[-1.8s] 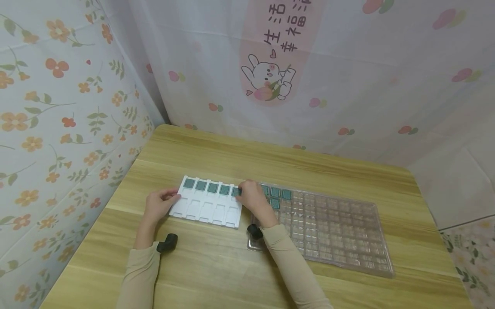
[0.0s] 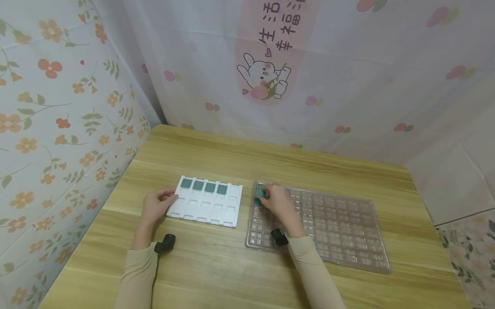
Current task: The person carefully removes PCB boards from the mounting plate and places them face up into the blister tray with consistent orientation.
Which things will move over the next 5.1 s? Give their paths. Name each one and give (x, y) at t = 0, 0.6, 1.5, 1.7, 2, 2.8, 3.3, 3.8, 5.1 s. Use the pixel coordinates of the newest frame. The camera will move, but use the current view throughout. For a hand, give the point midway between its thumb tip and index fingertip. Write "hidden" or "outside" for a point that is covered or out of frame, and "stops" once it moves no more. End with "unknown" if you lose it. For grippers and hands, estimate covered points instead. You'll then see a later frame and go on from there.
green square PCB: (261, 194) (272, 198) (283, 203) stops
right hand: (264, 196) (277, 200) (288, 206) (289, 206) (289, 206) (289, 206) (289, 205) (285, 202) (250, 191)

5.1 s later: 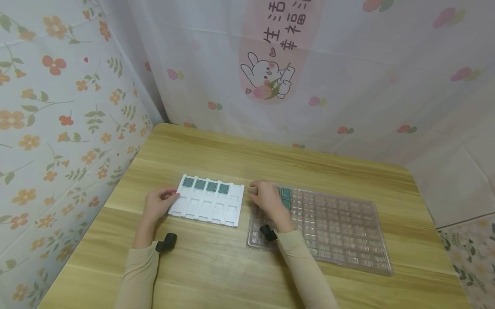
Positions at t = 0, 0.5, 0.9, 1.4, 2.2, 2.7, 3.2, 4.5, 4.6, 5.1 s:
green square PCB: (224, 189) (224, 189) (224, 189) (224, 189) (224, 189) (224, 188) (225, 188) (239, 190) (240, 191) (248, 193)
right hand: (252, 190) (245, 189) (238, 189) (230, 189) (228, 189) (227, 190) (229, 189) (243, 192) (244, 193) (251, 195)

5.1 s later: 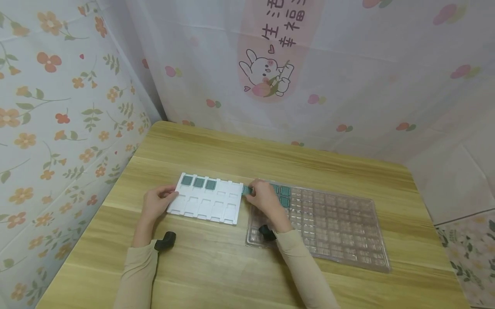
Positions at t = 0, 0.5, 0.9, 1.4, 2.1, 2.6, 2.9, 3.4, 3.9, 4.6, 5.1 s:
green square PCB: (247, 191) (253, 193) (257, 199) (259, 204) (260, 207) stops
right hand: (250, 193) (256, 195) (261, 201) (263, 206) (263, 208) (263, 209) (262, 209) (262, 209) (263, 209) (261, 208) (256, 204)

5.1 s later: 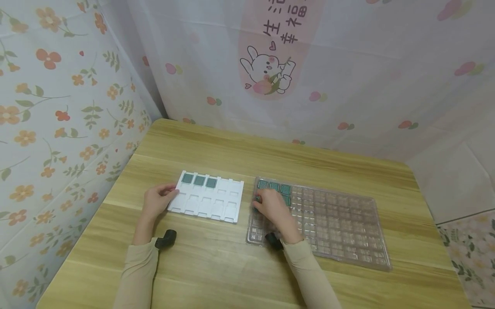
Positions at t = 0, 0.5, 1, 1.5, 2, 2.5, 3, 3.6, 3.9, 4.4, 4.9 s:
right hand: (256, 202) (247, 197) (237, 191) (229, 188) (222, 186) (219, 185) stops

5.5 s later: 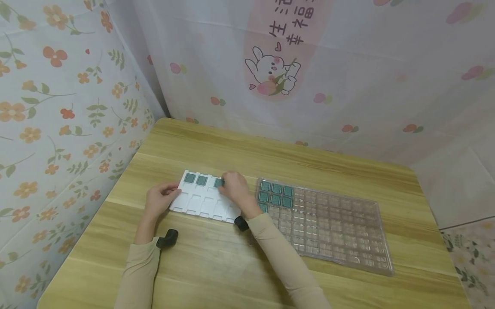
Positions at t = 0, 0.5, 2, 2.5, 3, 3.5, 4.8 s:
green square PCB: (219, 183) (225, 185) (249, 192) (261, 197) (268, 203) (274, 207) (275, 210)
right hand: (224, 186) (229, 186) (252, 194) (264, 199) (272, 206) (279, 210) (280, 212)

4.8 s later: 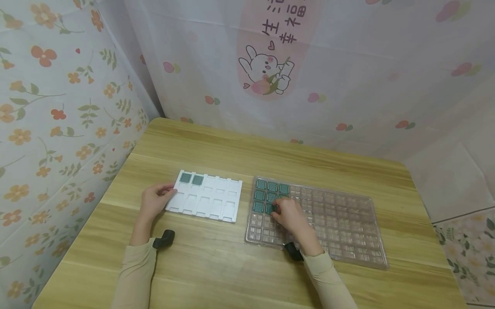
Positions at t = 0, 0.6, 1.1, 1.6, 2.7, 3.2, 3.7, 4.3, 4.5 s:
right hand: (275, 211) (274, 209) (270, 203) (257, 196) (230, 186) (218, 185) (208, 184) (204, 180) (203, 180)

